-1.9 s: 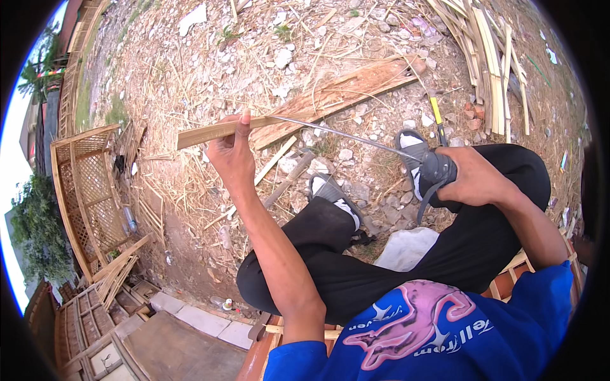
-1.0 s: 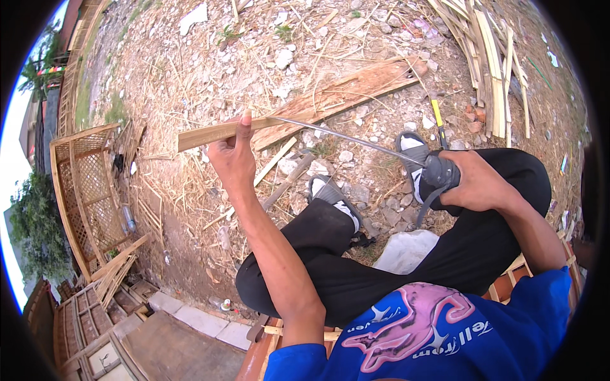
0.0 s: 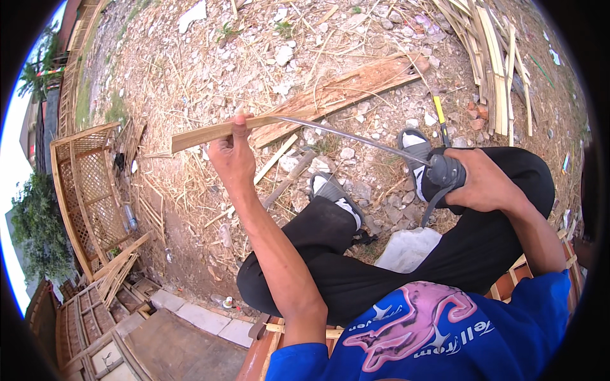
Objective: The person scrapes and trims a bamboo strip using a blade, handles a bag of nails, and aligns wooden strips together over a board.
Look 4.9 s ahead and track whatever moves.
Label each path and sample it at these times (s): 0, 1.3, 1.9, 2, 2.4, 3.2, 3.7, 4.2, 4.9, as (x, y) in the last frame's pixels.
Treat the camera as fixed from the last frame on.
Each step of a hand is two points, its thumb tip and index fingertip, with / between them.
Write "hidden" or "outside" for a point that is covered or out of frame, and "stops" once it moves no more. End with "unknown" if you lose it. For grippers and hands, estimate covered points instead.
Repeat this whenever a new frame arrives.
long bamboo strip with a node: (236, 127) (249, 123) (246, 130) (242, 130) (240, 128) (240, 127) (243, 118) (248, 117) (248, 114)
machete with black wrapped handle: (386, 147) (374, 145) (365, 145) (361, 146) (357, 149) (357, 148) (359, 142) (349, 150) (333, 122)
left hand: (240, 112)/(246, 115) (261, 115)/(253, 114) (262, 126)/(256, 123) (261, 126)/(254, 123) (260, 127)/(246, 126) (263, 124)/(247, 124) (253, 118)/(240, 116) (258, 118)/(249, 115) (251, 120)/(246, 119)
right hand: (451, 198)/(439, 171) (434, 196)/(426, 171) (423, 199)/(418, 170) (423, 201)/(417, 168) (423, 207)/(418, 169) (433, 221)/(426, 187) (431, 221)/(426, 190) (420, 220)/(414, 190) (365, 162)/(370, 150)

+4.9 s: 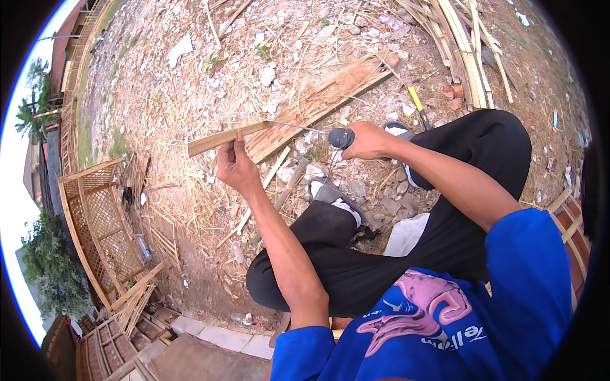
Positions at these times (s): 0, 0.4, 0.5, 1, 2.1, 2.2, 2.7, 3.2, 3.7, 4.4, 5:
long bamboo strip with a node: (236, 133) (228, 142) (235, 137) (234, 139) (231, 145) (231, 146) (228, 144) (226, 143) (228, 153) stops
machete with black wrapped handle: (311, 130) (298, 137) (323, 132) (330, 135) (308, 136) (301, 142) (305, 144) (297, 146) (265, 156) (284, 140) (273, 148)
left hand: (239, 138)/(236, 138) (231, 142)/(227, 141) (235, 140)/(231, 139) (229, 143)/(225, 144) (215, 153)/(206, 155) (215, 154)/(207, 156) (214, 150)/(206, 152) (216, 150)/(206, 152) (215, 161)/(206, 164) (221, 151)/(210, 152) (217, 153)/(207, 156)
right hand: (345, 158)/(349, 148) (338, 161)/(339, 150) (351, 158)/(355, 150) (358, 158)/(366, 151) (333, 162)/(334, 153) (331, 168)/(332, 159) (334, 171)/(336, 164) (329, 173)/(326, 163) (307, 180)/(307, 169) (316, 166)/(319, 159) (317, 170)/(316, 161)

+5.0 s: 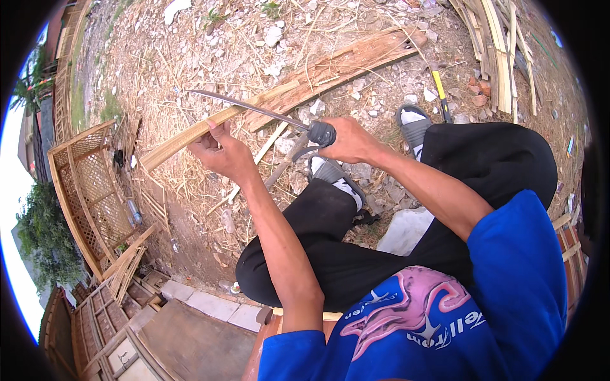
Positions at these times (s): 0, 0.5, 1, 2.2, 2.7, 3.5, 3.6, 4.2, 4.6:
long bamboo strip with a node: (224, 115) (225, 110) (233, 107) (149, 198) (235, 195) (253, 152) (259, 148) (274, 148) (281, 139)
machete with black wrapped handle: (278, 116) (304, 107) (336, 102) (383, 76) (387, 90) (383, 96) stops
left hand: (210, 121)/(199, 124) (215, 116)/(203, 117) (223, 108)/(210, 109) (132, 236)/(127, 238) (164, 209)/(164, 204) (271, 158)/(273, 142) (287, 153)/(288, 137) (282, 140)/(274, 134) (308, 135)/(283, 124)
right hand: (327, 148)/(326, 136) (342, 141)/(342, 128) (359, 131)/(365, 125) (393, 92)/(405, 88) (390, 121)/(398, 101) (368, 183)/(372, 170) (368, 180)/(372, 166) (375, 177)/(379, 157) (369, 173)/(376, 153)

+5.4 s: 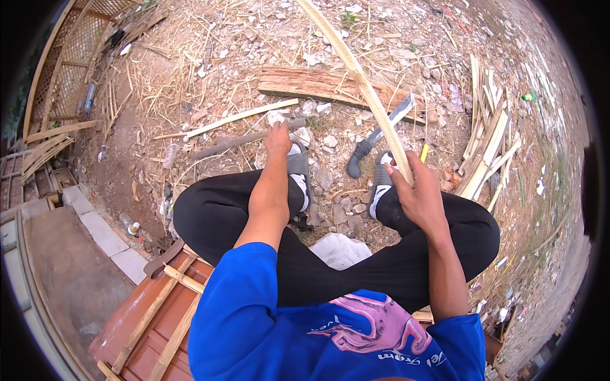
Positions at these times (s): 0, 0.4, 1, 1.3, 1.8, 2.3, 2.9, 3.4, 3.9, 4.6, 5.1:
long bamboo strip with a node: (362, 84) (344, 81) (383, 51) (427, 60) (450, 67) (476, 84) (406, 87) (359, 136) (361, 139) (361, 145) (358, 146)
bamboo strip with a weathered side: (248, 138) (249, 141) (243, 68) (245, 116) (310, 130) (360, 124) (263, 88) (293, 86) (304, 82) (318, 77) (319, 78)
left hand: (286, 137)/(286, 125) (287, 132)/(289, 127) (312, 60)/(313, 55) (329, 100)/(330, 97) (372, 142)/(370, 111) (347, 130)/(335, 112) (291, 86)/(268, 80) (315, 96)/(300, 86) (317, 90)/(306, 80) (338, 93)/(342, 81) unknown
right hand: (392, 169)/(397, 161) (388, 173)/(392, 166) (408, 150)/(410, 145) (407, 146)/(407, 146) (421, 130)/(419, 136) (446, 128)/(446, 131) (385, 147)/(385, 153) (344, 196)/(351, 198) (344, 204)/(350, 208) (345, 208)/(352, 211) (345, 211)/(351, 212)

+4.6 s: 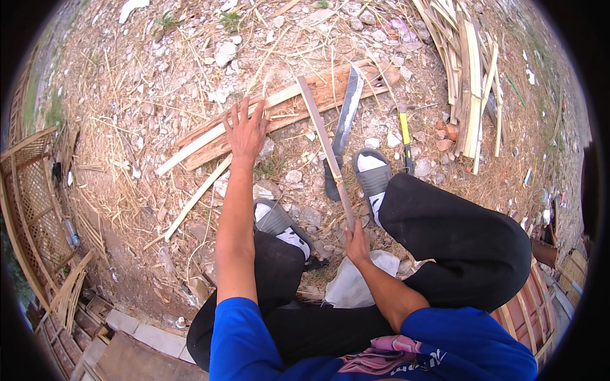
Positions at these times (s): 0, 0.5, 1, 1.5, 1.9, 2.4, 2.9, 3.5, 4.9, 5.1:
long bamboo strip with a node: (327, 150) (325, 152) (327, 154) (328, 151) (330, 149) (333, 148) (329, 154) (327, 141) (342, 169) (342, 169)
right hand: (346, 228)/(354, 226) (347, 230)/(354, 226) (347, 230)/(354, 226) (346, 227)/(354, 225) (348, 227)/(355, 224) (347, 226)/(354, 223) (344, 231)/(351, 227) (338, 197)/(353, 183) (466, 221)/(468, 206) (481, 180)/(483, 174)

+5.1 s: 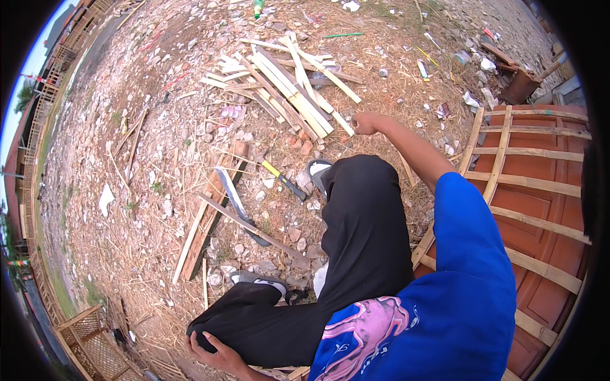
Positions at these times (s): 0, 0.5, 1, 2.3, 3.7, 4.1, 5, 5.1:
clear plastic bag of nails: (320, 78) (320, 78) (321, 78) (311, 101) (219, 279) (259, 256) (253, 236) (253, 233)
left hand: (204, 337)/(193, 336) (207, 307)/(196, 310) (207, 304)/(196, 307) (201, 341)/(194, 340) (223, 247)/(239, 223) (226, 246)/(243, 221) (220, 245)/(238, 221) (220, 245)/(237, 221)
right hand: (356, 134)/(357, 127) (334, 75)/(338, 71) (331, 81)/(333, 80) (331, 83)/(335, 78) (250, 288)/(234, 261) (267, 247)/(258, 241) (252, 244)/(248, 234) (244, 241)/(242, 229)

